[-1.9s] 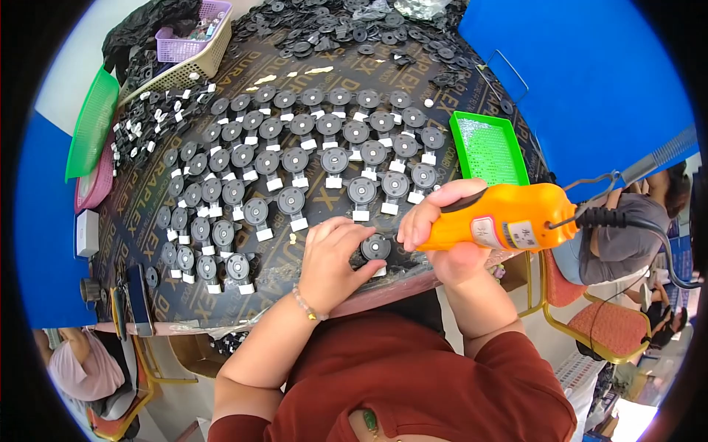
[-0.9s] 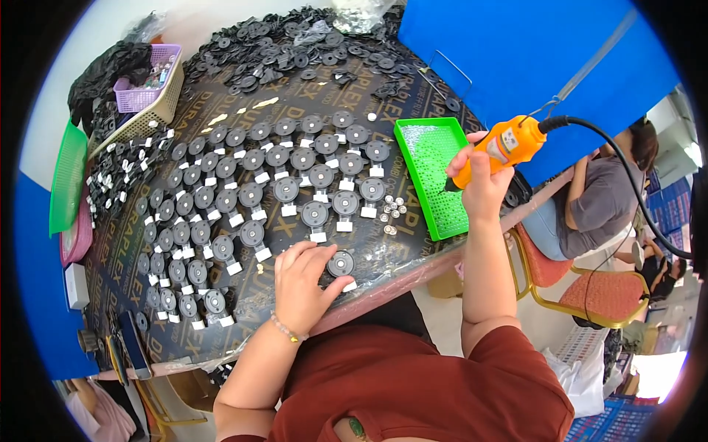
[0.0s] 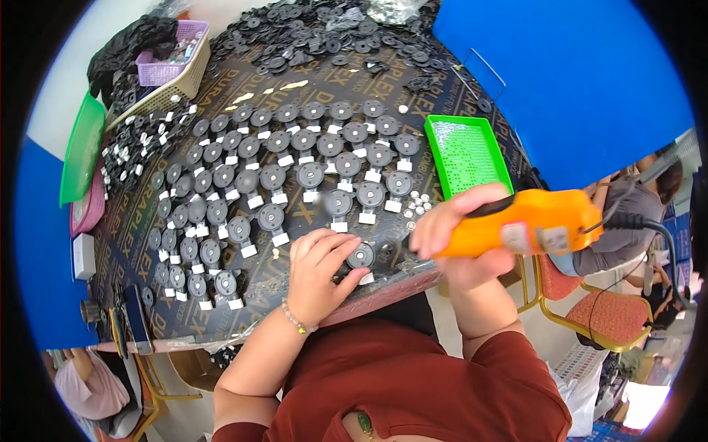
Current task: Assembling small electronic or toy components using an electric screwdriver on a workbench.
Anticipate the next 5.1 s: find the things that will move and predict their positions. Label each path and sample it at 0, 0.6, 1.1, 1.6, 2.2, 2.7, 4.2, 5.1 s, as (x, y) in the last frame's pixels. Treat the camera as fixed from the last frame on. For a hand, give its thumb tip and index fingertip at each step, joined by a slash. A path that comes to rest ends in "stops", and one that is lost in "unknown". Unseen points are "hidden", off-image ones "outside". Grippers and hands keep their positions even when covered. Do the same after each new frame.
orange electric screwdriver: (511, 227) (452, 220) (417, 228) (529, 152) (529, 155) (493, 245) (537, 162) (560, 185)
black disc component with white tab: (360, 255) (358, 256) (353, 263) (361, 255) (361, 256) (362, 255) (376, 259) (376, 259)
black disc component with white tab: (337, 203) (337, 203) (337, 203) (337, 203) (337, 203) (337, 203) (338, 232) (341, 256)
left hand: (360, 271)/(355, 243) (361, 271)/(349, 245) (364, 272)/(353, 246) (366, 272)/(353, 244) (363, 272)/(350, 244) (364, 271)/(353, 241) (337, 242)/(340, 220) (346, 272)/(333, 241)
right hand: (522, 268)/(464, 196) (451, 268)/(395, 205) (367, 277)/(359, 221) (508, 149)/(506, 136) (513, 150)/(510, 139) (492, 288)/(443, 216) (520, 157)/(514, 144) (556, 189)/(537, 154)

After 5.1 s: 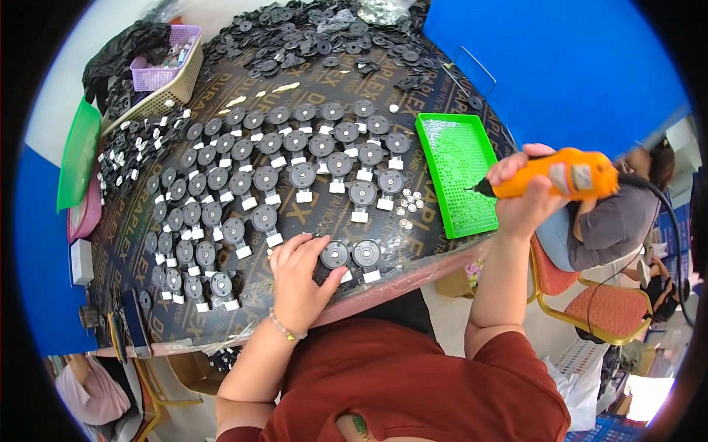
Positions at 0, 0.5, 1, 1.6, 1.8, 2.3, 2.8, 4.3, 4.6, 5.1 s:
orange electric screwdriver: (550, 178) (415, 212) (389, 209) (527, 161) (528, 165) (530, 165) (437, 218) (516, 162) (539, 218) (416, 236)
right hand: (545, 182)/(526, 148) (382, 261)/(360, 200) (342, 262)/(338, 209) (504, 154)/(506, 144) (504, 158)/(509, 147) (513, 158)/(511, 147) (412, 269)/(378, 202) (497, 165)/(491, 147) (547, 253)/(503, 184) (381, 286)/(360, 229)

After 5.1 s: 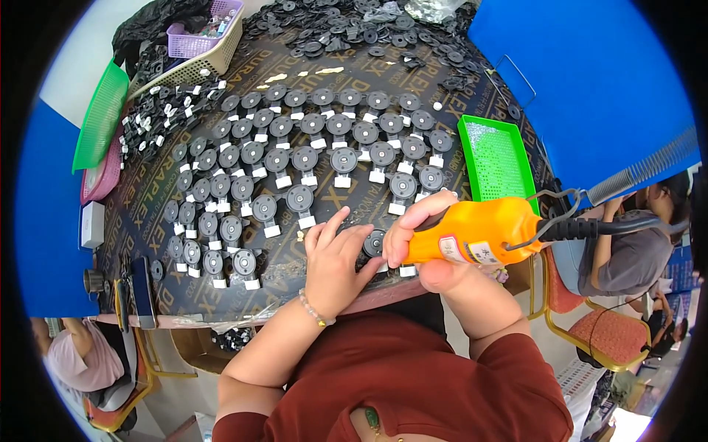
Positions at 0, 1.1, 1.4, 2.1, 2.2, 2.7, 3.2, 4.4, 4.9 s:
orange electric screwdriver: (467, 234) (557, 186) (554, 181) (583, 216) (585, 238) (496, 262) (475, 274) (427, 229) (568, 182)
black disc component with white tab: (299, 199) (343, 251) (350, 257) stops
left hand: (375, 259)/(370, 231) (338, 266)/(342, 239) (351, 276)/(347, 244) (354, 276)/(345, 239) (363, 277)/(357, 244) (360, 278)/(363, 271) (350, 275)/(349, 270) (360, 273)/(348, 243) (360, 270)/(348, 241)
right hand: (429, 281)/(408, 221) (541, 188)/(535, 163) (535, 184)/(531, 162) (582, 233)/(564, 180) (593, 273)/(564, 199) (508, 318)/(446, 243) (472, 325)/(418, 251) (382, 272)/(371, 220) (552, 182)/(537, 156)

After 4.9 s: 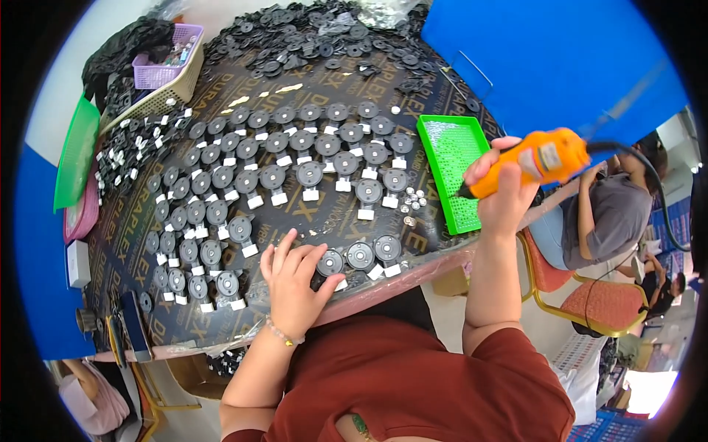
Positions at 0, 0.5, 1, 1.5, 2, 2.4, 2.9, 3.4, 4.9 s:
orange electric screwdriver: (528, 164) (524, 170) (464, 231) (383, 235) (388, 222) (391, 214) (420, 233) (425, 228) (509, 150)
left hand: (339, 278)/(324, 250) (339, 278)/(320, 244) (339, 277)/(323, 248) (342, 275)/(325, 250) (343, 277)/(328, 250) (342, 274)/(326, 247) (325, 269)/(324, 262) (320, 270)/(318, 257) (339, 274)/(324, 245)
right hand: (510, 166)/(495, 144) (507, 164)/(505, 154) (463, 273)/(408, 212) (336, 295)/(324, 228) (351, 275)/(334, 217) (367, 262)/(336, 216) (426, 281)/(363, 221) (450, 279)/(375, 217) (492, 145)/(489, 134)

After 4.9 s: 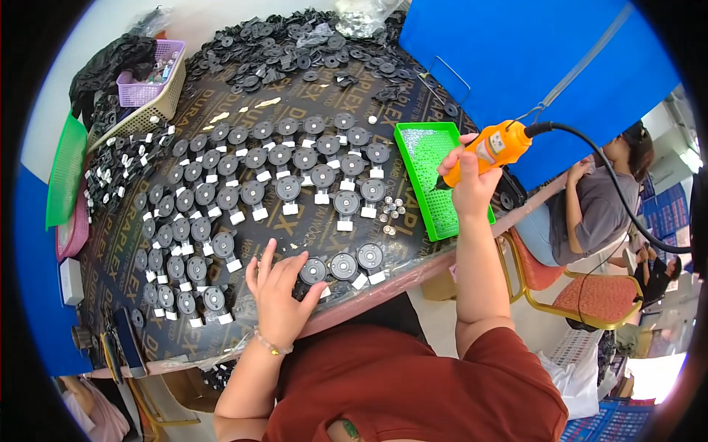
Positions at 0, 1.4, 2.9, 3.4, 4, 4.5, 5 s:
orange electric screwdriver: (485, 154) (367, 259) (486, 208) (520, 186) (488, 146) (495, 194) (399, 204)
black disc component with white tab: (214, 298) (214, 298) (214, 298) (213, 300) (333, 262) (332, 253) (335, 253)
left hand: (322, 286)/(305, 258) (318, 285)/(308, 260) (234, 391)/(229, 385) (226, 309)/(215, 297) (338, 276)/(336, 253) (336, 269)/(327, 240) (340, 269)/(329, 241)
right hand: (466, 150)/(464, 139) (328, 321)/(317, 259) (504, 224)/(474, 172) (516, 193)/(503, 160) (465, 144)/(466, 134) (496, 215)/(458, 164) (372, 243)/(354, 194)

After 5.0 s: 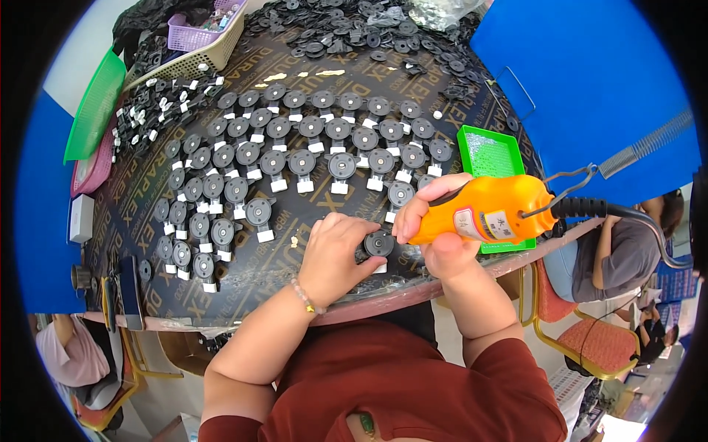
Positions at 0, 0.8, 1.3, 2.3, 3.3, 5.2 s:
orange electric screwdriver: (478, 213) (568, 173) (570, 186) (510, 231) (464, 199) (571, 220)
black disc component with white tab: (378, 244) (379, 244) (380, 242) (381, 243) (382, 243) (369, 259)
left hand: (379, 261)/(375, 230) (380, 261)/(376, 230) (383, 257)/(379, 224) (375, 249)/(371, 243) (379, 259)/(367, 253) (269, 221)/(265, 202)
right hand: (446, 248)/(428, 190) (551, 178)/(535, 148) (559, 187)/(545, 158) (523, 279)/(466, 204) (437, 238)/(410, 189) (574, 239)/(554, 186)

